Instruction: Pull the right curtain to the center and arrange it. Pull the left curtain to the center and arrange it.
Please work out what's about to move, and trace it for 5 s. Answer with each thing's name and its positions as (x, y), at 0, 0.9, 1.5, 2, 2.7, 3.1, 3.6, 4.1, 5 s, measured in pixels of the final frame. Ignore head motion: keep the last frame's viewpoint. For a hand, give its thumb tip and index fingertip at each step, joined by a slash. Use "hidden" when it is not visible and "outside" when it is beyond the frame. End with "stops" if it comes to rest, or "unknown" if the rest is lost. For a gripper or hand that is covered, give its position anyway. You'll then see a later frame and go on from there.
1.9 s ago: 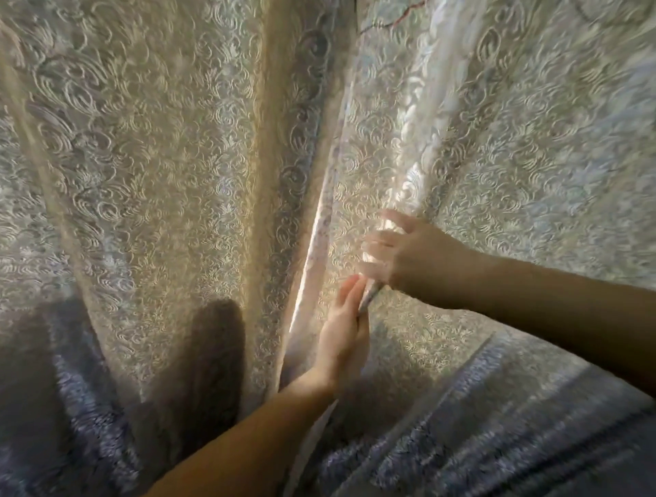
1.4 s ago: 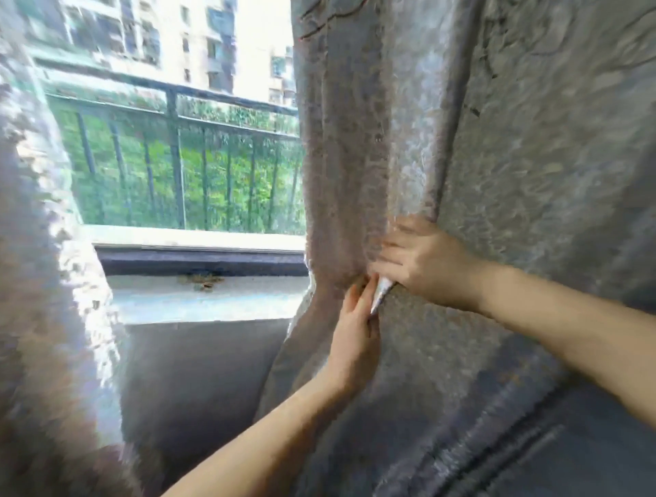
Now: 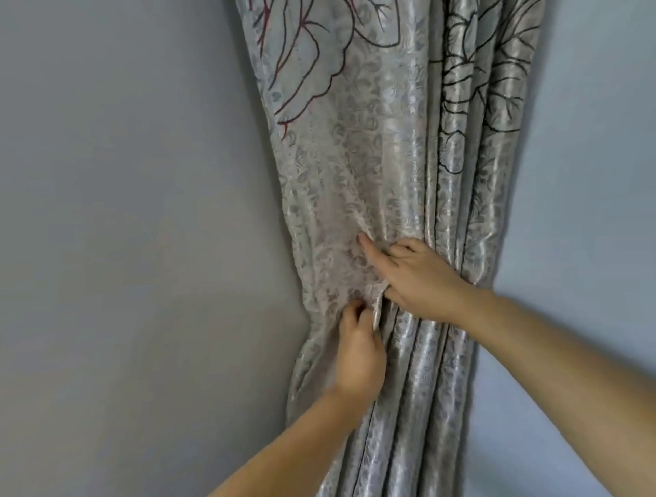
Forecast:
silver floral curtain: (405, 215) (287, 302) hidden hidden hidden hidden hidden hidden hidden
left hand: (364, 329)/(364, 293) (248, 493)/(250, 442) unknown
right hand: (380, 289)/(357, 234) (246, 444)/(195, 422) unknown

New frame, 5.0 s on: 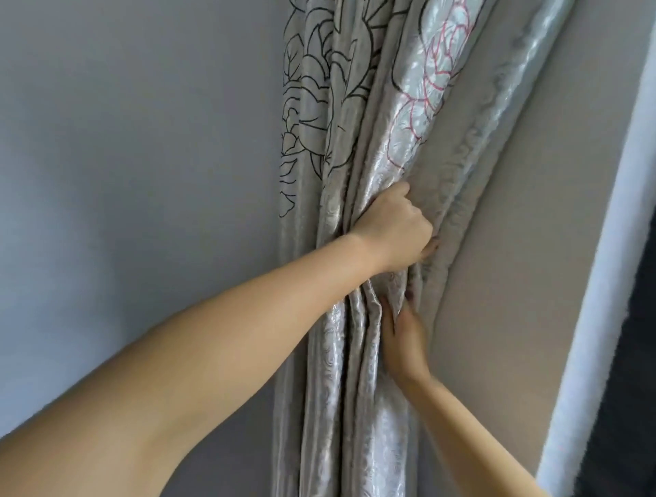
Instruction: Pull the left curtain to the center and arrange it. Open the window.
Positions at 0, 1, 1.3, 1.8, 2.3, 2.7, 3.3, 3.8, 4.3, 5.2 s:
silver floral curtain: (364, 210) (277, 222) (292, 272) outside outside outside outside hidden hidden hidden
left hand: (427, 241)/(395, 236) (332, 216)/(319, 224) (329, 310)/(321, 314) outside outside unknown
right hand: (383, 295)/(376, 283) (304, 258)/(307, 254) (331, 343)/(339, 317) outside unknown

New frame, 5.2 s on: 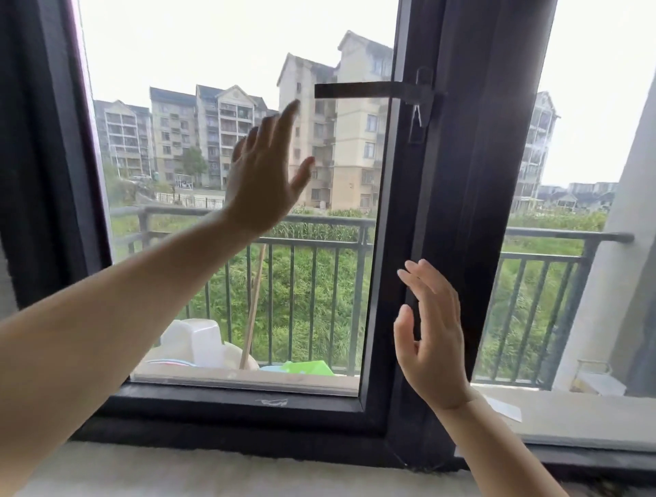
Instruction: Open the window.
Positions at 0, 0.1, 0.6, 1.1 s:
black-framed window sash with handle: (241, 195) (241, 195) (229, 198) (240, 211)
left hand: (315, 157)/(294, 100) (314, 216)/(309, 167) (297, 234)/(311, 196) (300, 223)/(309, 190)
right hand: (405, 300)/(403, 268) (358, 292)/(360, 251) (313, 277)/(345, 247) (312, 254)/(335, 231)

